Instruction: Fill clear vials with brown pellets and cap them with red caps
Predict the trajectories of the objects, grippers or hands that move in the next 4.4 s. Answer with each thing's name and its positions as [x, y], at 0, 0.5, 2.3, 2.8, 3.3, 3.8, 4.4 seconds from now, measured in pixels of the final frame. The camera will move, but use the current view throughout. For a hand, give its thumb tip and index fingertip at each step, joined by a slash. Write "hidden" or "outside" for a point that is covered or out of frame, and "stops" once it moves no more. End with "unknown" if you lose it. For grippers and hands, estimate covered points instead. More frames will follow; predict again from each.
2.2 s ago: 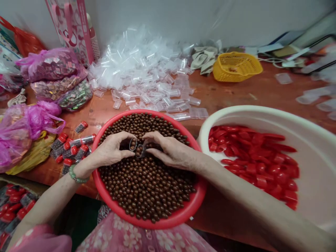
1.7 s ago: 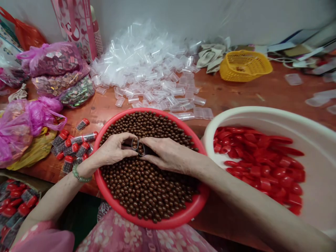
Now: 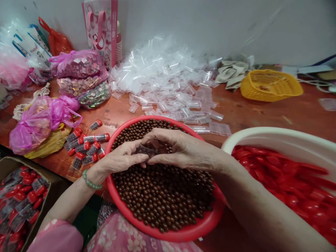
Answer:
clear vial: [145, 150] [144, 151] [133, 152] [129, 150] [147, 156] [142, 162] [140, 162]
red cap: hidden hidden hidden hidden hidden [193, 214] [172, 189]
left hand: [154, 159]/[160, 152] [156, 159]/[156, 156] [143, 161]/[147, 146] [140, 157]/[142, 145] [157, 164]/[157, 153] [155, 171]/[154, 161] [153, 170]/[153, 161]
right hand: [149, 159]/[144, 149] [147, 156]/[154, 153] unknown

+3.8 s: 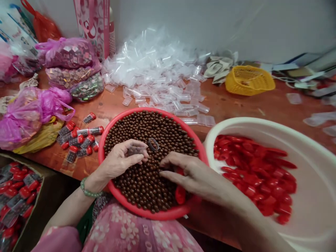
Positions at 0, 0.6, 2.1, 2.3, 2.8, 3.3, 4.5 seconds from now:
clear vial: [135, 150] [133, 150] [133, 160] [132, 159] [135, 158] [133, 154] [131, 156]
red cap: [180, 194] [162, 173] [152, 159] [150, 152] [151, 147] [148, 147] [132, 148]
left hand: [147, 157]/[146, 149] [146, 157]/[145, 150] [159, 171]/[156, 154] [154, 160]/[152, 152] [149, 155]/[152, 145] [143, 152]/[143, 150] [151, 168]/[138, 167]
right hand: [161, 172]/[161, 173] [148, 155]/[150, 161] [147, 132]/[148, 144] [151, 132]/[140, 140] [144, 142]/[140, 132] [142, 148]/[139, 145] [132, 151]/[128, 149]

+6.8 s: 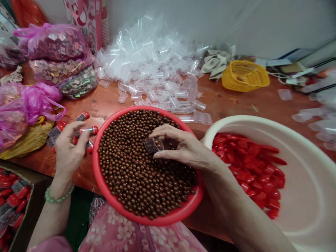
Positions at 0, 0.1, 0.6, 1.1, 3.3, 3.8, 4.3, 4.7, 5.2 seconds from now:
clear vial: [153, 146] [152, 147] [154, 153] [146, 165] [139, 155] [140, 155] [138, 155] [147, 162] [137, 158]
red cap: hidden hidden hidden hidden hidden hidden hidden [195, 163] [158, 161]
left hand: [86, 132]/[85, 123] [109, 139]/[109, 130] [144, 160]/[145, 138] [159, 177]/[159, 171] [153, 171]/[153, 149] [152, 170]/[152, 151] [152, 168]/[151, 153] [172, 172]/[161, 166] [162, 164]/[147, 159]
right hand: [150, 155]/[147, 140] [151, 158]/[146, 142] [150, 165]/[146, 147] [152, 180]/[144, 157] unknown

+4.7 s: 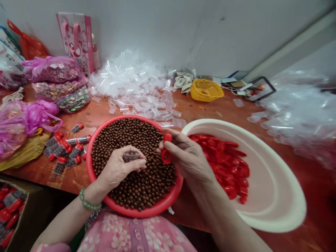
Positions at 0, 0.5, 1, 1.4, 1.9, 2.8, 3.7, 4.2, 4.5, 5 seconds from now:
clear vial: [131, 157] [124, 155] [127, 157] [125, 157] [126, 157] [126, 157] [126, 154] [126, 156] [124, 153] [69, 138]
red cap: [166, 154] [138, 154] [137, 160] [134, 157] [129, 149] [128, 150] [126, 148] [126, 150] [123, 147] [71, 135]
left hand: [148, 161]/[143, 159] [143, 157]/[132, 156] [135, 159]/[133, 156] [136, 161]/[130, 158] [147, 165]/[135, 159] [144, 165]/[133, 169] [141, 158]/[138, 162] [145, 162]/[136, 165] [144, 157]/[136, 160] [78, 134]/[72, 135]
right hand: [163, 143]/[162, 131] [149, 142]/[148, 138] [137, 154]/[131, 149] [136, 159]/[128, 152] [128, 152]/[122, 145] [121, 181]/[123, 146] [125, 164]/[124, 140] [124, 166]/[122, 142] [124, 163]/[118, 137] [175, 140]/[174, 135]

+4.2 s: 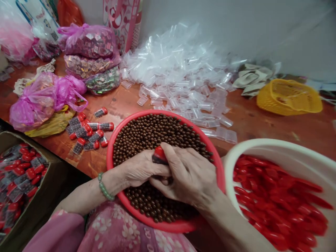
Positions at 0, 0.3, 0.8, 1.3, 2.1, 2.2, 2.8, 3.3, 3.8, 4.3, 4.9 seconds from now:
clear vial: [159, 160] [159, 156] [91, 119] hidden hidden hidden hidden hidden hidden hidden hidden
red cap: [161, 153] [160, 149] [94, 116] hidden hidden hidden hidden hidden hidden hidden hidden
clear vial: hidden hidden hidden hidden hidden hidden [154, 122] [154, 143] [152, 143] [151, 142] [134, 139]
clear vial: hidden hidden hidden hidden hidden hidden hidden [167, 143] [161, 147] [165, 154] [176, 161]
left hand: [189, 177]/[170, 174] [194, 174]/[174, 169] [101, 117]/[95, 117] [149, 111]/[153, 104] [157, 111]/[159, 111] [157, 107]/[157, 108] [156, 124]/[156, 122] [156, 152]/[155, 138] [151, 147]/[152, 141] [146, 145]/[158, 138] [168, 168]/[178, 140]
right hand: [152, 169]/[160, 142] [154, 167]/[160, 136] [228, 155]/[226, 147] [175, 112]/[177, 111] [169, 103]/[173, 99] [177, 95]/[178, 94] [179, 142]/[173, 143] [173, 146]/[164, 141] [169, 152]/[162, 154] [165, 166]/[156, 151] [179, 176]/[160, 156]

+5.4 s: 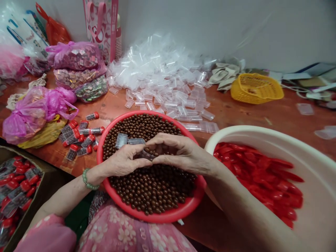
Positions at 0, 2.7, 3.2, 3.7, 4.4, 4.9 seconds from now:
clear vial: [148, 155] [159, 161] [147, 182] [140, 198] [147, 198] [141, 181]
red cap: hidden hidden [172, 203] [165, 211] [176, 197] [144, 174]
left hand: [152, 163]/[159, 157] [177, 174]/[168, 159] [175, 196]/[160, 180] [165, 212]/[157, 195] [171, 222]/[163, 201] [162, 196]/[149, 195]

